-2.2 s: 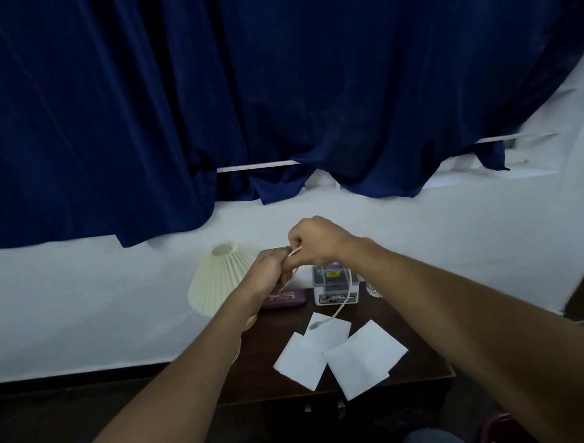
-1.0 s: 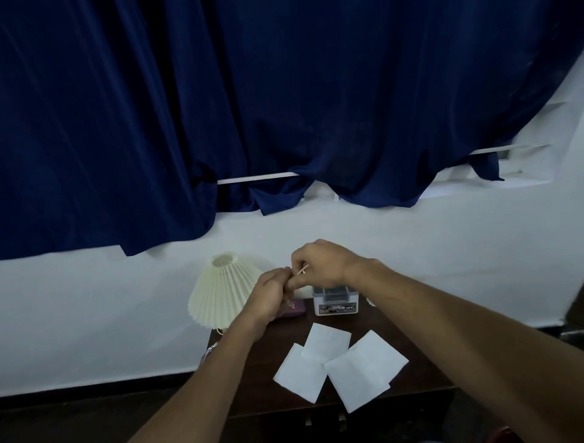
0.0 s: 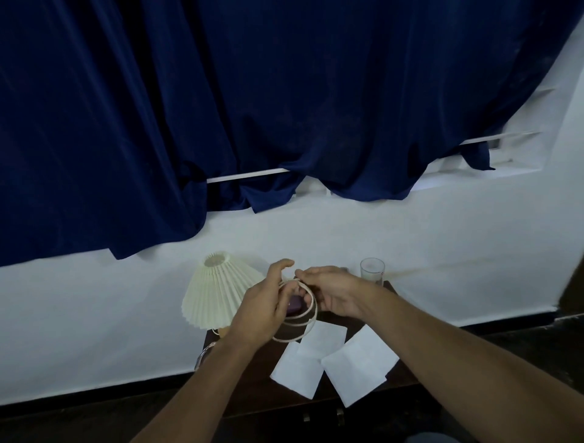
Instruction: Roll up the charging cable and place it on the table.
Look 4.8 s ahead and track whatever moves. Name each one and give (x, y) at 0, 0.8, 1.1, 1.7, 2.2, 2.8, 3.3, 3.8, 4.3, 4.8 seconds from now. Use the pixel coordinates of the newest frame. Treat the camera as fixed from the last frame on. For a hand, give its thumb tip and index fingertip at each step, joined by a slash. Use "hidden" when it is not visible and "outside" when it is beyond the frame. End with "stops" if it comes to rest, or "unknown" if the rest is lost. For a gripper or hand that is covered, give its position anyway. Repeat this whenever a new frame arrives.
white charging cable: (296, 311) (283, 326) (266, 344) (287, 334) (286, 348) (288, 329) (290, 347) (283, 322) stops
left hand: (294, 283)/(296, 265) (278, 282)/(278, 308) (259, 305)/(261, 326) (275, 301)/(283, 321) (273, 314)/(280, 328) (280, 301)/(280, 308) (285, 318)/(292, 321) (271, 314)/(273, 315) (287, 324)/(277, 315) (290, 327)/(276, 310)
right hand: (293, 276)/(293, 285) (291, 300)/(296, 298) (313, 266)/(313, 276) (290, 326)/(283, 302) (287, 321)/(287, 319) (289, 299)/(284, 293) (291, 319)/(297, 317) (291, 308)/(294, 308) (291, 316)/(297, 308) (311, 344)/(315, 339)

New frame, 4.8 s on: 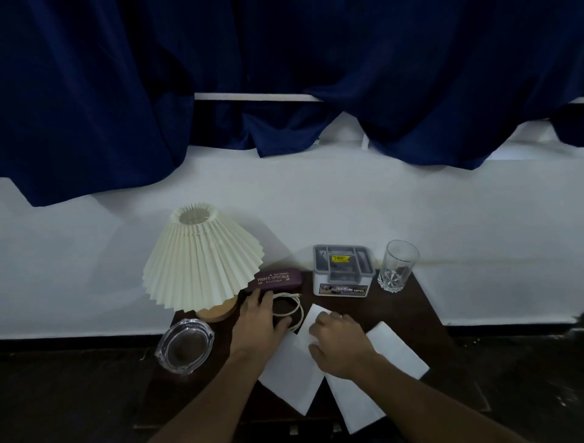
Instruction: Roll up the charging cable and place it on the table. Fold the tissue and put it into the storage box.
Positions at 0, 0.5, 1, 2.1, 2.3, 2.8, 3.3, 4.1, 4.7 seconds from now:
grey plastic storage box: (342, 269) (342, 269) (344, 270) (291, 324) (288, 322) (288, 331) (282, 361) (294, 372) (294, 372)
white paper tissue: (292, 375) (292, 375) (292, 375) (292, 375) (288, 379) (333, 357) (336, 352) (349, 346) (302, 284)
left hand: (287, 315)/(271, 290) (323, 337)/(320, 320) (315, 265)/(309, 277) (251, 325)/(245, 338) (248, 322)/(244, 337) (251, 336)/(250, 351) (245, 365)/(242, 375) (289, 283)/(311, 306) (288, 284)/(295, 279)
right hand: (312, 341)/(317, 333) (382, 342)/(380, 334) (368, 259)/(376, 272) (361, 333)/(343, 349) (309, 410)/(306, 386) (332, 397)/(326, 360) (353, 374)/(349, 369) (336, 293)/(339, 292) (315, 296)/(314, 295)

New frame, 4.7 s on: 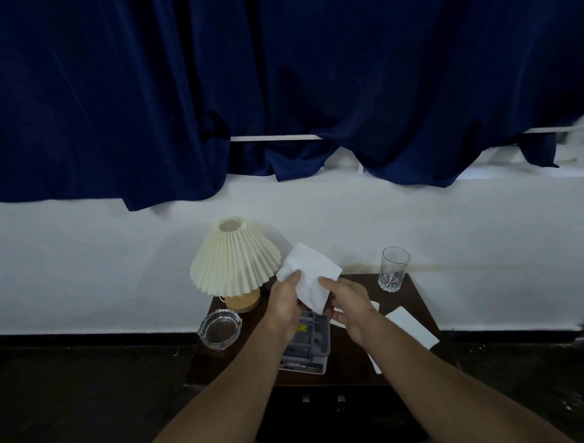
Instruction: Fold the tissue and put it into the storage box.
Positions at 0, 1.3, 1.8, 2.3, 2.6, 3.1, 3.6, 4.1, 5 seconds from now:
white paper tissue: (309, 275) (328, 306) (320, 336) stops
white paper tissue: (351, 313) (351, 313) (351, 313) (351, 313) (347, 304) (335, 282) (323, 262) (320, 277) (307, 300)
left hand: (299, 274)/(305, 272) (302, 307)/(306, 310) (302, 316)/(311, 315) (301, 297)/(308, 305) (306, 287)/(313, 293) (309, 278)/(304, 272) (301, 260)/(307, 259) (290, 274)/(307, 272) (284, 304)/(279, 297)
right hand: (319, 283)/(319, 283) (344, 300)/(340, 302) (324, 321)/(329, 315) (366, 302)/(365, 306) (362, 308)/(370, 299) (340, 284)/(340, 274) (343, 263)/(335, 256) (352, 269)/(327, 267) (312, 285)/(304, 287)

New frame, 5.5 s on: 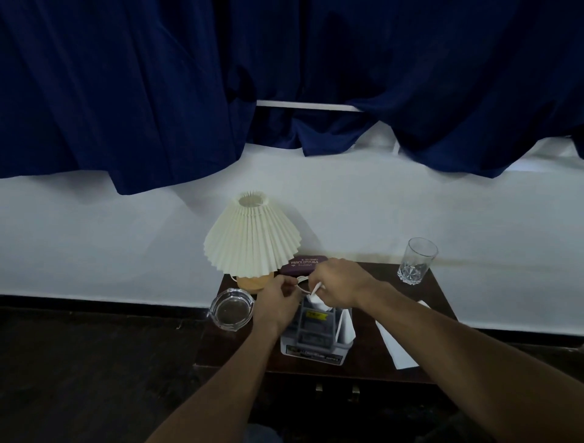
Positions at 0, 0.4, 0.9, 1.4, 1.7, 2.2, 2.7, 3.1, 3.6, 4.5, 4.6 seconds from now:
white paper tissue: (400, 347) (400, 347) (400, 347) (399, 339) (400, 332) (399, 343) (401, 344) (404, 321) (379, 265) (302, 271) (300, 267)
left hand: (298, 289)/(295, 282) (298, 290)/(296, 283) (299, 288)/(296, 281) (324, 271)/(325, 263) (332, 276)/(334, 267) (344, 281)/(348, 272) (350, 282)/(353, 275) (349, 275)/(353, 271) (359, 238)/(375, 252) (286, 256)/(295, 264) (288, 264)/(295, 269)
right hand: (321, 289)/(310, 291) (326, 288)/(317, 289) (319, 279)/(321, 271) (382, 345)/(402, 328) (407, 324)/(409, 333) (388, 339)/(416, 330) (401, 331)/(409, 331) (409, 301)/(422, 315) (367, 237)/(384, 254) (314, 293)/(318, 288) (314, 278)/(317, 275)

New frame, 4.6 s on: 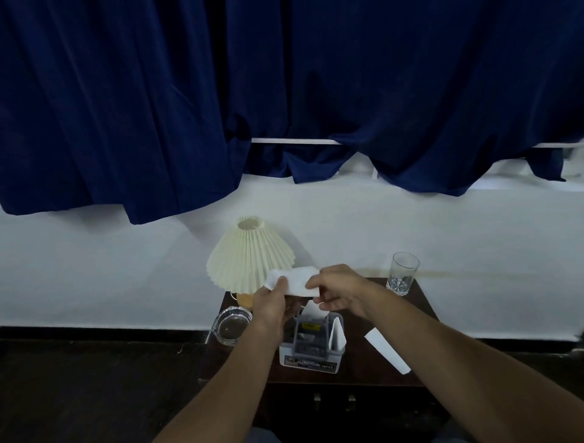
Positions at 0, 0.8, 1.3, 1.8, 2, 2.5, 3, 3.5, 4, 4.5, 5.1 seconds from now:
white paper tissue: (294, 281) (288, 301) (290, 319) stops
white paper tissue: (388, 351) (388, 351) (388, 351) (393, 340) (393, 336) (386, 281) (351, 264) (329, 277) (319, 286) (310, 317) (321, 310)
left hand: (283, 279)/(289, 283) (286, 319)/(293, 320) (272, 312)/(274, 311) (316, 278)/(324, 290) (327, 278)/(338, 286) (351, 283)/(344, 272) (327, 258)/(330, 253) (301, 254)/(313, 267) (304, 289)/(305, 286) (273, 290)/(269, 290) (311, 313)/(287, 299)
right hand: (306, 290)/(309, 287) (292, 307)/(297, 299) (286, 273)/(297, 297) (403, 341)/(416, 336) (395, 342)/(416, 333) (381, 286)/(378, 281) (352, 265)/(347, 257) (350, 266)/(329, 264) (329, 278)/(327, 276) (322, 301)/(312, 296) (327, 294)/(323, 286)

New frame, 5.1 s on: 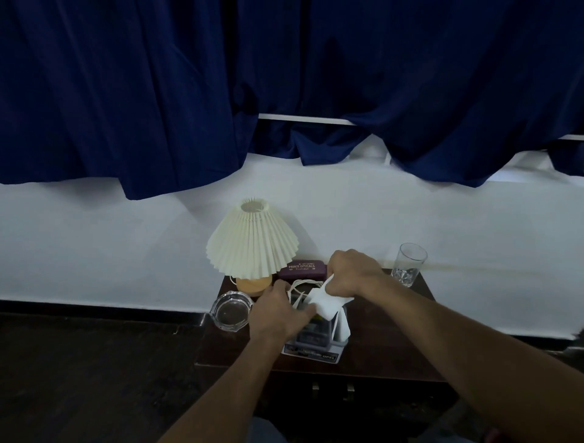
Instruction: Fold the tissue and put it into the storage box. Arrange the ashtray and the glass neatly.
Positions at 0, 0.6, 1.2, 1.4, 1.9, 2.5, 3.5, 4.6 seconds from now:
grey plastic storage box: (316, 335) (316, 335) (316, 335) (316, 335) (316, 332) (356, 291) (362, 270) (353, 270)
white paper tissue: (328, 300) (316, 310) (312, 320) (315, 319) (359, 257) stops
left hand: (316, 302)/(290, 286) (288, 305)/(275, 286) (302, 296)/(277, 287) (297, 299)/(277, 291) (292, 299)/(290, 323) (331, 280)/(329, 289) (340, 256)/(336, 265) (210, 302)/(201, 301)
right hand: (334, 283)/(329, 274) (319, 293)/(316, 293) (311, 317)/(309, 309) (307, 311)/(307, 299) (354, 320)/(357, 327) (386, 286)/(383, 296) (393, 266)/(389, 275) (250, 295)/(256, 302)

